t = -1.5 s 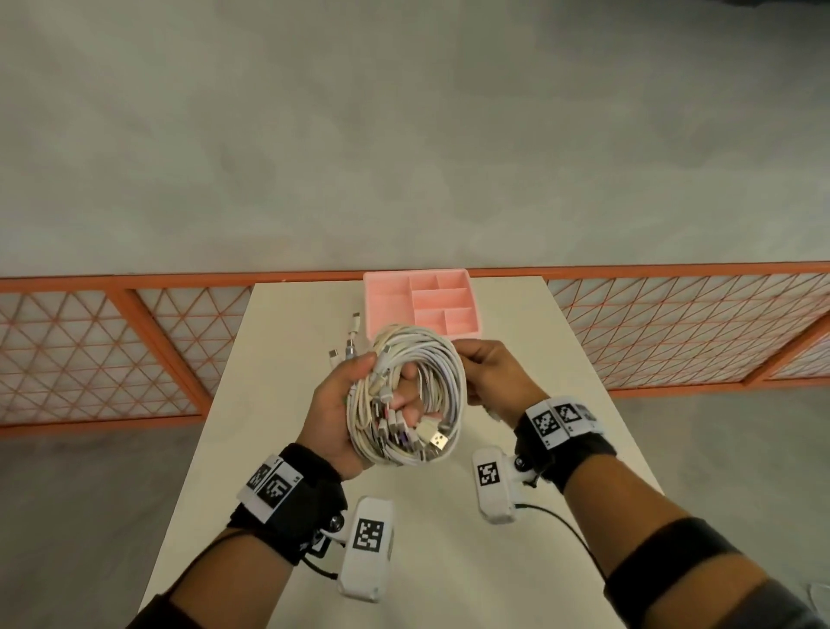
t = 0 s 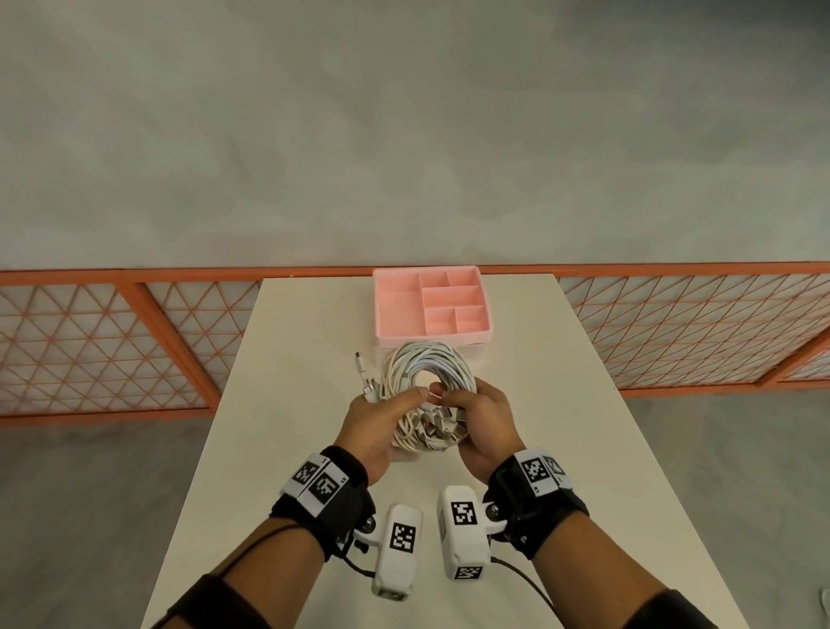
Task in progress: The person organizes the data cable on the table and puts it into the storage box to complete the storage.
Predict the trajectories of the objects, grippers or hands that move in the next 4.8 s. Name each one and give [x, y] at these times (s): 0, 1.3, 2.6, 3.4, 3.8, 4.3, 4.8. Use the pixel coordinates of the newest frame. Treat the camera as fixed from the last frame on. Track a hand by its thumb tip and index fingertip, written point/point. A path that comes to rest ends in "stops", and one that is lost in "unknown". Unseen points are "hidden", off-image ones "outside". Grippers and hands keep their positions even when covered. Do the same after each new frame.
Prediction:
coiled bundle of white data cables: [427, 394] [405, 412] [383, 411] [367, 423] [370, 403] [424, 369] [442, 375]
clear drawer of the pink storage box: [454, 350] [454, 350] [454, 350] [433, 348] [435, 369] [457, 379] [458, 381]
left hand: [428, 392]/[427, 393] [414, 397]/[415, 403] [391, 410]/[388, 413] [375, 419]/[369, 426] [377, 401]/[374, 408] [426, 364]/[426, 373] [445, 368]/[445, 389]
right hand: [443, 405]/[433, 388] [427, 406]/[415, 404] [420, 380]/[414, 395] [430, 353]/[426, 363] [432, 389]/[426, 396] [435, 408]/[426, 415] [438, 419]/[434, 414]

